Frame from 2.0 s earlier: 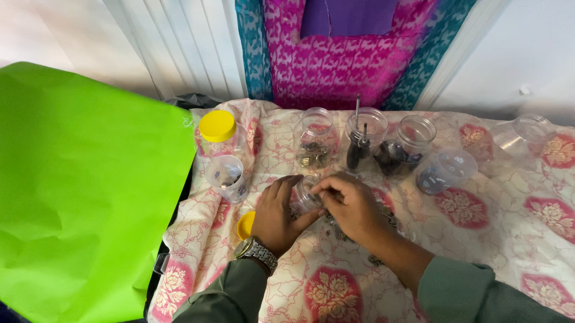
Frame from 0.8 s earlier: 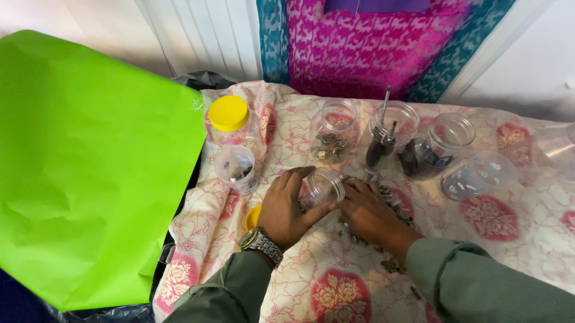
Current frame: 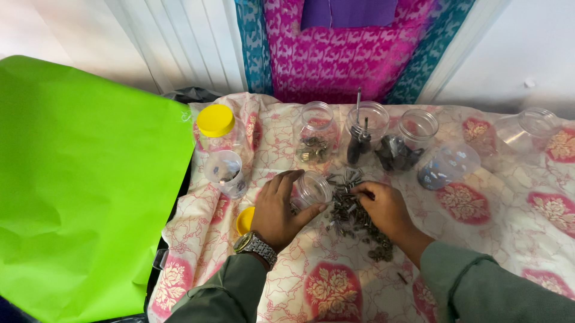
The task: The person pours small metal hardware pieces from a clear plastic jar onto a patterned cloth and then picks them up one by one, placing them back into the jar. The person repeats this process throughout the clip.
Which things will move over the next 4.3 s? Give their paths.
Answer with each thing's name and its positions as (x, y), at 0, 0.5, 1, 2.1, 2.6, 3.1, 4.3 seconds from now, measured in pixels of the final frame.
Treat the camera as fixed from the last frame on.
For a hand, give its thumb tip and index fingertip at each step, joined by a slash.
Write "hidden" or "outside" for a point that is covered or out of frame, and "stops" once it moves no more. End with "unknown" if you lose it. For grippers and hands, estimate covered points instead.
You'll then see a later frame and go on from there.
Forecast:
small metal pin: hidden hidden hidden hidden (372, 188) (344, 172) hidden
right hand: (360, 197)/(356, 189) (338, 175)/(332, 171) (319, 196)/(310, 193) (376, 200)/(378, 193) (373, 195)/(377, 189) (348, 182)/(349, 179) (349, 208)/(343, 206)

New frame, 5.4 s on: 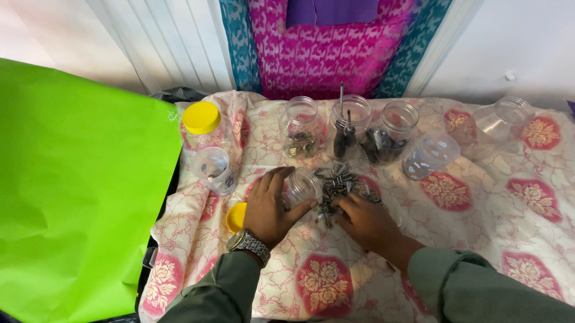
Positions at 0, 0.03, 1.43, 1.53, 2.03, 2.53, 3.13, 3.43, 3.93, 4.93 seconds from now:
left hand: (314, 203)/(290, 168) (314, 203)/(290, 168) (322, 207)/(301, 171) (322, 210)/(301, 172) (318, 204)/(295, 168) (320, 206)/(297, 170) (321, 206)/(297, 170) (319, 206)/(296, 169) (320, 207)/(297, 170) (315, 204)/(291, 169)
right hand: (338, 218)/(335, 205) (337, 218)/(332, 201) (337, 206)/(335, 201) (340, 203)/(331, 198) (338, 208)/(329, 200) (342, 209)/(328, 202) (338, 211)/(338, 204) (343, 185)/(347, 179) (308, 178)/(309, 175) (381, 200)/(383, 193)

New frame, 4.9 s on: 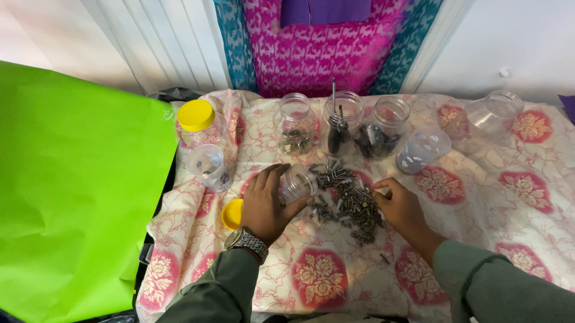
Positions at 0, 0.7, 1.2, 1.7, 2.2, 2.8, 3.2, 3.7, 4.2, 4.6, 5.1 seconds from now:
small clear plastic jar: (296, 185) (301, 187) (301, 187) (301, 189) (299, 187) (291, 187) (279, 184) (280, 184) (296, 191) (294, 188) (294, 186)
small metal pin: hidden hidden hidden (356, 199) (312, 168) hidden hidden hidden hidden hidden hidden
left hand: (309, 200)/(285, 165) (316, 204)/(293, 167) (316, 205)/(292, 167) (315, 206)/(294, 169) (313, 204)/(289, 167) (306, 205)/(281, 167) (294, 196)/(268, 164) (295, 197)/(268, 165) (311, 207)/(287, 169) stops
right hand: (376, 196)/(378, 189) (359, 210)/(367, 205) (368, 204)/(371, 198) (358, 201)/(363, 199) (319, 172)/(319, 175) (313, 184)/(308, 180) (335, 256)/(324, 229) (351, 236)/(348, 225) (347, 216)/(346, 200) (343, 216)/(347, 205) (326, 168)/(325, 165)

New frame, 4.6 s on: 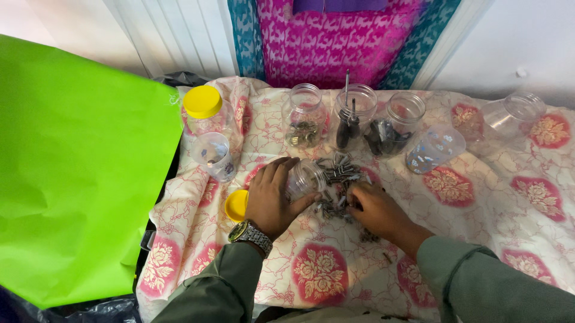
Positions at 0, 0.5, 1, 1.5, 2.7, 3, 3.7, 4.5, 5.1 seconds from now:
right hand: (349, 211)/(354, 200) (336, 162)/(336, 159) (318, 172)/(316, 169) (337, 205)/(326, 188) (349, 196)/(348, 187) (346, 196)/(340, 184) (359, 167)/(361, 170) (310, 176)/(308, 175) (351, 193)/(352, 181)

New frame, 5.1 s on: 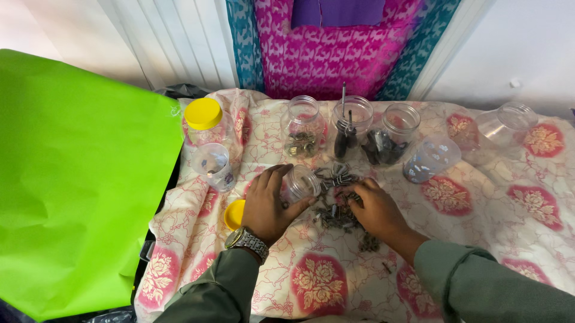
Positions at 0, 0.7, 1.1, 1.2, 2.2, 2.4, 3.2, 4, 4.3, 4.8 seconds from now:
small metal pin: hidden hidden hidden hidden hidden hidden hidden hidden (359, 187) (332, 164)
right hand: (351, 202)/(351, 190) (334, 188)/(328, 180) (329, 180)/(329, 175) (325, 180)/(326, 175) (335, 167)/(337, 160) (333, 166)/(333, 162) (332, 182)/(327, 178) (363, 195)/(363, 187) (359, 190)/(363, 183) (329, 171)/(330, 172)

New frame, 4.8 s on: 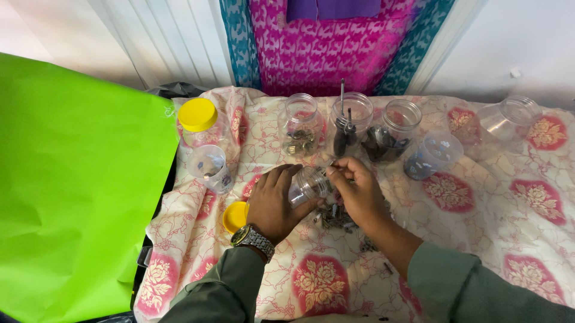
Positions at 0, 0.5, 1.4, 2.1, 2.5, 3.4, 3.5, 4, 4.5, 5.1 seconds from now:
right hand: (330, 171)/(330, 173) (316, 189)/(311, 188) (332, 205)/(336, 201) (328, 210)/(333, 205) (339, 168)/(335, 171) (315, 189)/(313, 190) (314, 187)/(313, 189) (347, 193)/(352, 195) (358, 233)/(362, 217) (355, 197)/(358, 188)

